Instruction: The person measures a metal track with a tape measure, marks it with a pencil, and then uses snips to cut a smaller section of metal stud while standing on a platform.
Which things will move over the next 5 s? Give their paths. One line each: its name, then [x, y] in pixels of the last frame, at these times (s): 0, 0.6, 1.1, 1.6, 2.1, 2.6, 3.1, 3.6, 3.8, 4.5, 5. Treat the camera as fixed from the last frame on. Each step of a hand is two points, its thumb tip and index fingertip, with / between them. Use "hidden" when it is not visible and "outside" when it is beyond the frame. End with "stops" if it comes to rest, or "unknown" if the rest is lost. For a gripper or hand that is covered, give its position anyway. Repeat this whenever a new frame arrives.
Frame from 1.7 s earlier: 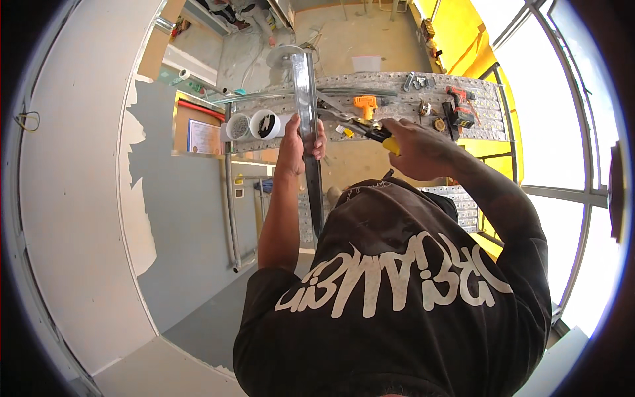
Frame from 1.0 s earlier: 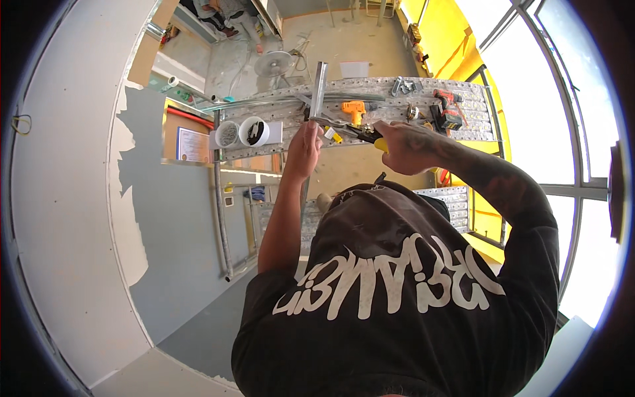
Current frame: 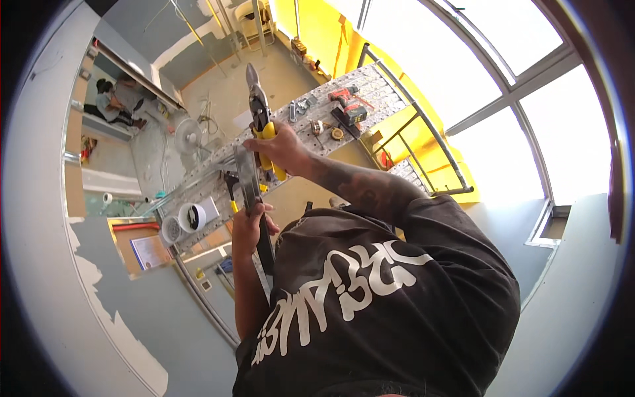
yellow-handled tin snips: [262, 117] [254, 141] [260, 245] [284, 175] [323, 212] [321, 233] [303, 222] [290, 217] [289, 207] [318, 190] [334, 183]
long metal stud: [255, 206] [278, 219] [291, 261] [249, 252] [253, 207] [258, 207] [231, 211] [225, 221] [235, 216] [271, 204] [293, 199]
left hand: [262, 204]/[270, 209] [283, 219]/[286, 222] [293, 261]/[288, 258] [239, 233]/[241, 230] [260, 185]/[262, 189] [269, 192]/[272, 190] [232, 214]/[231, 184] [229, 226]/[225, 198] [238, 221]/[229, 195] [275, 206]/[260, 184] [299, 198]/[286, 181]
right hand: [246, 143]/[256, 139] [256, 156]/[254, 153] [255, 250]/[259, 254] [297, 186]/[287, 175] [329, 245]/[329, 212] [324, 266]/[328, 229] [320, 253]/[312, 215] [314, 243]/[293, 206] [316, 232]/[294, 196] [342, 203]/[325, 185] [359, 190]/[336, 174]

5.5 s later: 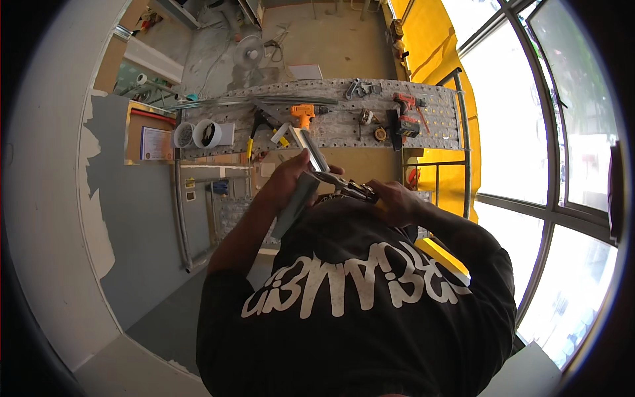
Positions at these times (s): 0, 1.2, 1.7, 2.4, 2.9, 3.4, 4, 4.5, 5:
yellow-handled tin snips: [357, 191] [390, 118] [317, 96] [221, 59] [218, 61] [225, 56] [229, 52] [232, 54] [336, 97]
long metal stud: [304, 189] [248, 156] [247, 160] [245, 161] [244, 167] [247, 160] [249, 156] [251, 156] [212, 196]
short metal stud offcut: hidden [365, 142] [300, 132] [231, 101] [228, 101] [233, 95] [235, 93] [236, 93] [324, 124]
left hand: [301, 143]/[326, 164] [211, 76]/[243, 80] [204, 108]/[233, 103] [219, 126]/[250, 122] [221, 136]/[252, 130] [225, 132]/[256, 127] [228, 130]/[259, 127] [231, 130]/[259, 130] [196, 178]/[215, 175]
right hand: [373, 209]/[366, 185] [372, 125]/[375, 125] [302, 120]/[308, 108] [230, 89]/[236, 68] [225, 89]/[230, 66] [229, 84]/[236, 61] [233, 81]/[239, 57] [237, 82]/[243, 60] [330, 114]/[336, 108]

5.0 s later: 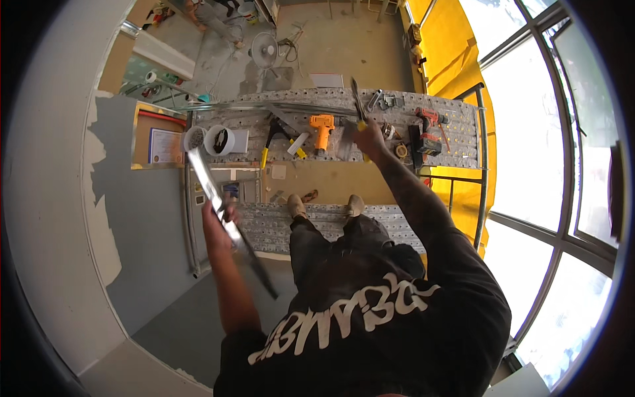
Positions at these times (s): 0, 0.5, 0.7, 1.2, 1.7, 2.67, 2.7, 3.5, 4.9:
yellow-handled tin snips: [360, 113] [374, 147] [346, 167] [307, 194] [309, 195] [317, 201] [318, 203] [327, 198] [342, 178]
long metal stud: [226, 218] [237, 244] [249, 206] [250, 183] [251, 188] [266, 193] [267, 193] [254, 209] [269, 201]
left hand: [209, 200]/[229, 196] [234, 225]/[247, 227] [249, 201]/[259, 204] [255, 177]/[261, 181] [256, 181]/[264, 184] [276, 189]/[275, 185] [275, 187]/[275, 185] [252, 181]/[264, 196] [280, 179]/[284, 186]
right hand: [354, 131]/[360, 125] [362, 149]/[370, 148] [347, 186]/[350, 166] [317, 221]/[319, 190] [321, 223]/[320, 192] [332, 225]/[332, 198] [332, 225]/[331, 197] [344, 221]/[340, 189] [354, 200]/[352, 174]

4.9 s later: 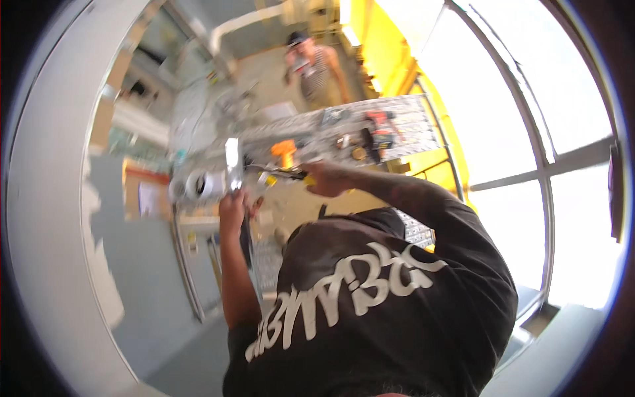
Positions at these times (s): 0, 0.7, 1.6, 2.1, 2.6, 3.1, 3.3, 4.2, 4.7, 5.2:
yellow-handled tin snips: [294, 175] [334, 139] [306, 174] [274, 184] [273, 186] [271, 191] [267, 189] [260, 203] [301, 207] [326, 144]
long metal stud: [239, 208] [308, 197] [236, 158] [214, 167] [219, 182] [221, 189] [219, 190] [212, 211] [228, 210] [275, 204]
left hand: [244, 187]/[249, 194] [314, 191]/[312, 194] [250, 149]/[253, 114] [223, 167]/[227, 131] [228, 180]/[227, 147] [231, 187]/[228, 160] [228, 188]/[225, 161] [199, 175]/[234, 183] [234, 168]/[253, 187] [285, 164]/[303, 190]
right hand: [308, 189]/[302, 171] [321, 149]/[322, 147] [313, 205]/[318, 171] [282, 207]/[281, 181] [282, 209]/[279, 191] [286, 210]/[278, 195] [280, 209]/[276, 196] [271, 220]/[271, 200] [297, 231]/[304, 216] [311, 157]/[311, 157]

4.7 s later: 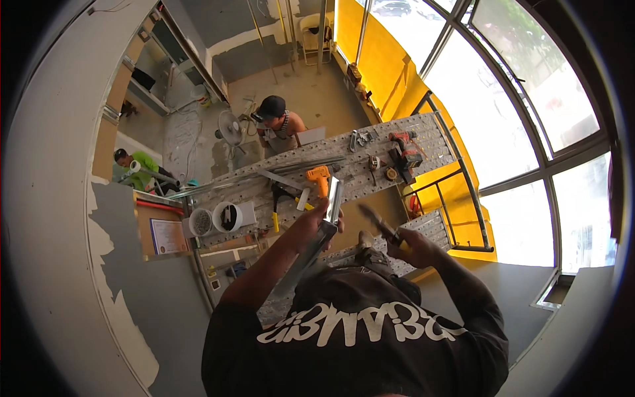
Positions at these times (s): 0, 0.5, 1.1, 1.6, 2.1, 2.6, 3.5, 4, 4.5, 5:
yellow-handled tin snips: [388, 231] [405, 171] [412, 164] [385, 192] [373, 184] [382, 206] [423, 240] [442, 258] stops
long metal stud: [317, 243] [366, 232] [372, 222] [320, 296] [287, 291] [280, 230] [342, 221] [362, 215] stops
short metal stud offcut: hidden hidden [390, 186] [368, 210] [342, 188] stops
left hand: [325, 197]/[343, 216] [377, 192]/[387, 215] [367, 253]/[361, 246] [325, 294]/[322, 296] [281, 288]/[296, 291] [272, 212]/[288, 218] [330, 196]/[340, 202] [340, 206]/[353, 203] stops
right hand: [388, 254]/[389, 240] [394, 184]/[391, 183] [405, 175]/[402, 177] [376, 200]/[376, 199] [364, 184]/[366, 186] [372, 212]/[375, 211] [419, 251]/[424, 244] [439, 266]/[442, 260] [439, 266]/[442, 260] unknown

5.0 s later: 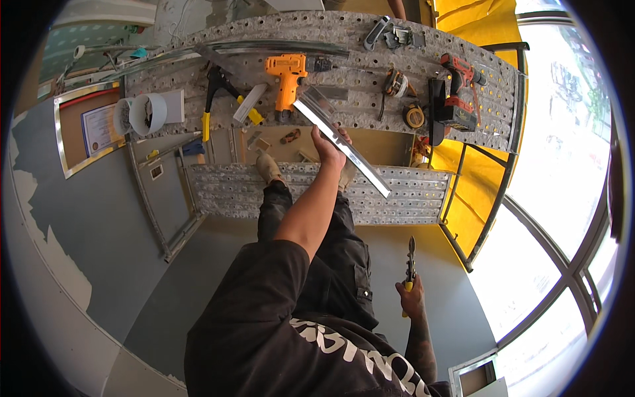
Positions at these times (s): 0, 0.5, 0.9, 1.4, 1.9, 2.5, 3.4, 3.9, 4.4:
yellow-handled tin snips: [411, 274] [411, 275] [413, 274] [412, 246] [266, 256] [182, 252] [220, 274] [187, 285] [153, 283]
long metal stud: [342, 146] [343, 147] [344, 145] [302, 137] [155, 219] [100, 245] [92, 244] [93, 254] [88, 245]
left hand: [313, 126]/[335, 126] [316, 126]/[336, 126] [320, 126]/[338, 123] [291, 108]/[312, 113] [152, 232]/[182, 204] [96, 263]/[112, 232] [95, 250]/[117, 255] [97, 270]/[117, 260] [87, 251]/[102, 245]

